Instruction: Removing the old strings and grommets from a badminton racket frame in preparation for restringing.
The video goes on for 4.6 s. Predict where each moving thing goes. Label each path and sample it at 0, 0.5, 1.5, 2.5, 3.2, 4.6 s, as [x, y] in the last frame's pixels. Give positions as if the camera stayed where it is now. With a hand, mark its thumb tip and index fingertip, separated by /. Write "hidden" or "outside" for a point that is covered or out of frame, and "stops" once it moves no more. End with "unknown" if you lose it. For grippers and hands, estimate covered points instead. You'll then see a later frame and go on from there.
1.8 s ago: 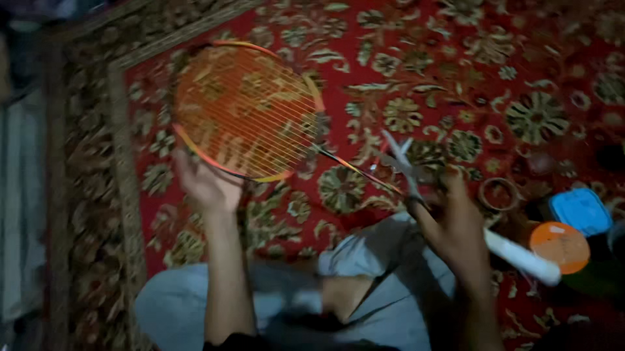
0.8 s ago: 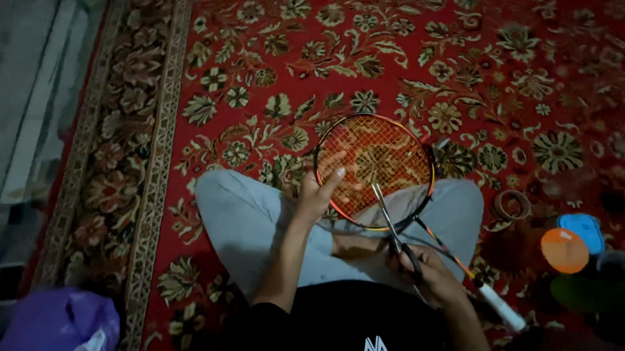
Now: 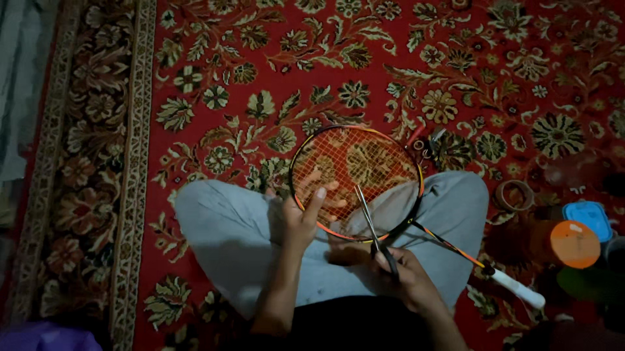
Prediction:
orange and black badminton racket with white grip: [356, 183] [358, 185] [364, 187] [378, 209] [379, 210] [360, 189]
large black-handled scissors: [375, 234] [373, 229] [371, 220] [389, 230] [384, 218] [392, 190]
left hand: [321, 191]/[321, 174] [323, 194]/[323, 178] [330, 200]/[317, 200] [343, 195]/[340, 195] [346, 201]/[341, 192] [336, 198]/[327, 188]
right hand: [377, 257]/[376, 271] [370, 250]/[379, 262] [373, 232]/[373, 244] [391, 242]/[409, 256] [390, 226]/[394, 252] [409, 189]/[386, 221]

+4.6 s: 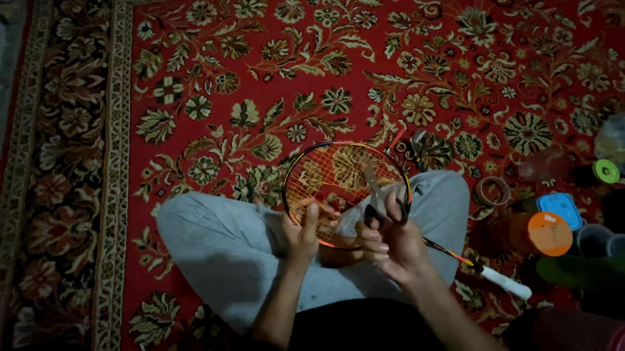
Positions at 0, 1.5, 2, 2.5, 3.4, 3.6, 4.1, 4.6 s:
orange and black badminton racket with white grip: [347, 195] [314, 181] [320, 186] [327, 188] [344, 198] [346, 199] [339, 202] [351, 209]
large black-handled scissors: [378, 195] [380, 271] [381, 225] [400, 229] [381, 222] [383, 232] [363, 235] [339, 212]
left hand: [324, 205]/[314, 195] [278, 193]/[257, 186] [291, 201]/[284, 192] [291, 207]/[281, 199] [308, 214]/[264, 199] [309, 210]/[290, 188] [293, 200]/[292, 188] [309, 206]/[310, 203]
right hand: [394, 193]/[374, 225] [394, 287]/[387, 296] [386, 244]/[398, 247] [414, 243]/[417, 255] [376, 236]/[406, 236] [386, 252]/[406, 252] [372, 254]/[391, 257] [343, 223]/[362, 238]

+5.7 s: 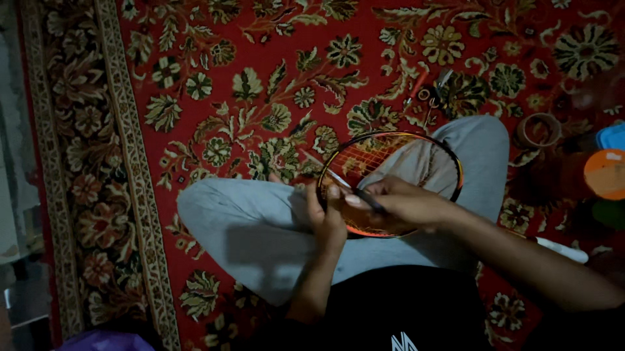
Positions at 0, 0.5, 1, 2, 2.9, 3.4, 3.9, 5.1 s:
orange and black badminton racket with white grip: [391, 180] [350, 168] [358, 173] [362, 178] [350, 159] [353, 163] [347, 168] [338, 135]
large black-handled scissors: [347, 186] [380, 221] [371, 182] [374, 170] [372, 251] [350, 224] [349, 212] [491, 104]
left hand: [334, 190]/[324, 178] [290, 178]/[289, 162] [291, 184]/[301, 173] [306, 188]/[309, 178] [282, 175]/[296, 176] [285, 178]/[298, 173] [285, 179]/[280, 185] [281, 117]/[293, 114]
right hand: [352, 203]/[374, 216] [391, 236]/[394, 251] [384, 192]/[359, 216] [388, 173]/[366, 199] [394, 264]/[381, 293] [354, 233]/[344, 261] [350, 227]/[349, 245] [463, 108]/[466, 106]

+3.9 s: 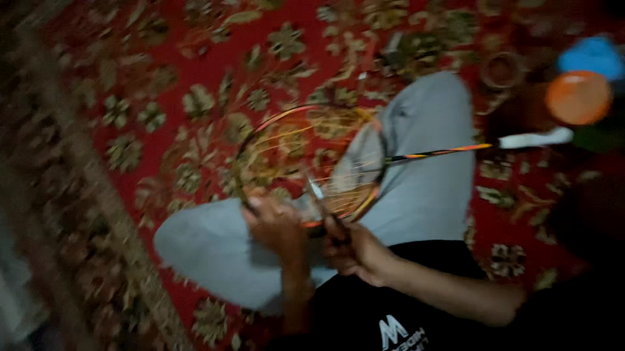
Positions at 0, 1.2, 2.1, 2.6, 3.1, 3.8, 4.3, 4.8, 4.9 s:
orange and black badminton racket with white grip: [312, 166] [298, 134] [286, 77] [290, 70] [280, 78] [303, 95] [302, 92] stops
large black-handled scissors: [325, 210] [453, 58] stops
small yellow and black pliers: hidden hidden hidden hidden hidden [336, 133] [318, 157] [320, 157] [326, 158]
left hand: [251, 195]/[252, 200] [235, 131]/[247, 124] [254, 116]/[242, 118] [250, 114]/[243, 108] [241, 123]/[235, 114] [257, 155]/[248, 141] [261, 154]/[247, 137] stops
right hand: [328, 225]/[330, 244] [414, 74]/[416, 72] [390, 31]/[382, 28] [396, 89]/[402, 79] [404, 49]/[409, 47] [327, 144]/[331, 135] [309, 172]/[305, 164] [313, 165]/[305, 150] [327, 174]/[309, 157]

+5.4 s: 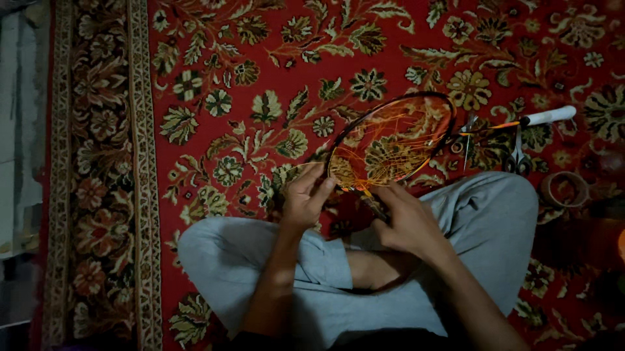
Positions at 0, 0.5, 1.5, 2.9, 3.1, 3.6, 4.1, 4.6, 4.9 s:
orange and black badminton racket with white grip: [391, 141] [387, 141] [357, 130] [354, 135] stops
small yellow and black pliers: [374, 203] [368, 201] [410, 190] [402, 176] [406, 173] [417, 158] [400, 191] [384, 197] [393, 187]
left hand: [330, 184]/[326, 167] [329, 185]/[324, 163] [306, 157]/[295, 143] [300, 169]/[291, 145] [300, 165]/[291, 140] [303, 168]/[295, 149] [296, 159]/[277, 138] [300, 165]/[289, 138] [299, 164]/[287, 137]
right hand: [373, 223]/[368, 191] [366, 221]/[364, 194] [409, 201]/[401, 182] [401, 191]/[421, 183] [401, 184]/[426, 187] [420, 183]/[406, 172] [397, 203]/[384, 186] [380, 221]/[363, 191] [392, 203]/[377, 185]

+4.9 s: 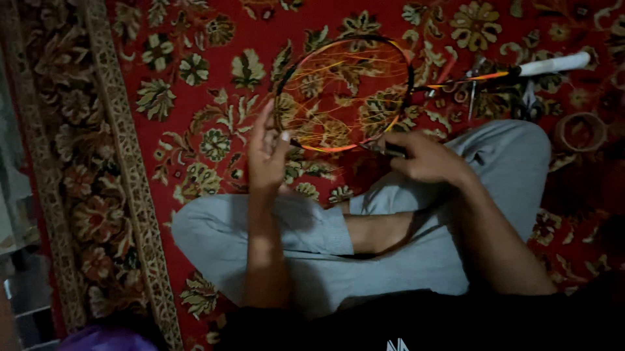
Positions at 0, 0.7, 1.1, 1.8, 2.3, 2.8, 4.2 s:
orange and black badminton racket with white grip: [344, 93] [340, 93] [339, 94] [343, 92] [332, 92] [304, 86] [353, 83]
small yellow and black pliers: [389, 148] [450, 101] [432, 111] [415, 138] [439, 107] hidden [423, 180]
left hand: [283, 132]/[267, 102] [283, 130]/[264, 103] [280, 133]/[264, 111] [282, 129]/[266, 102] [270, 127]/[255, 102] [234, 124]/[209, 117] [353, 151]/[363, 150]
right hand: [389, 165]/[372, 147] [436, 106]/[451, 97] [421, 118]/[435, 101] [408, 157]/[406, 141] [427, 117]/[430, 108] [415, 129]/[396, 98] [413, 177]/[409, 156]

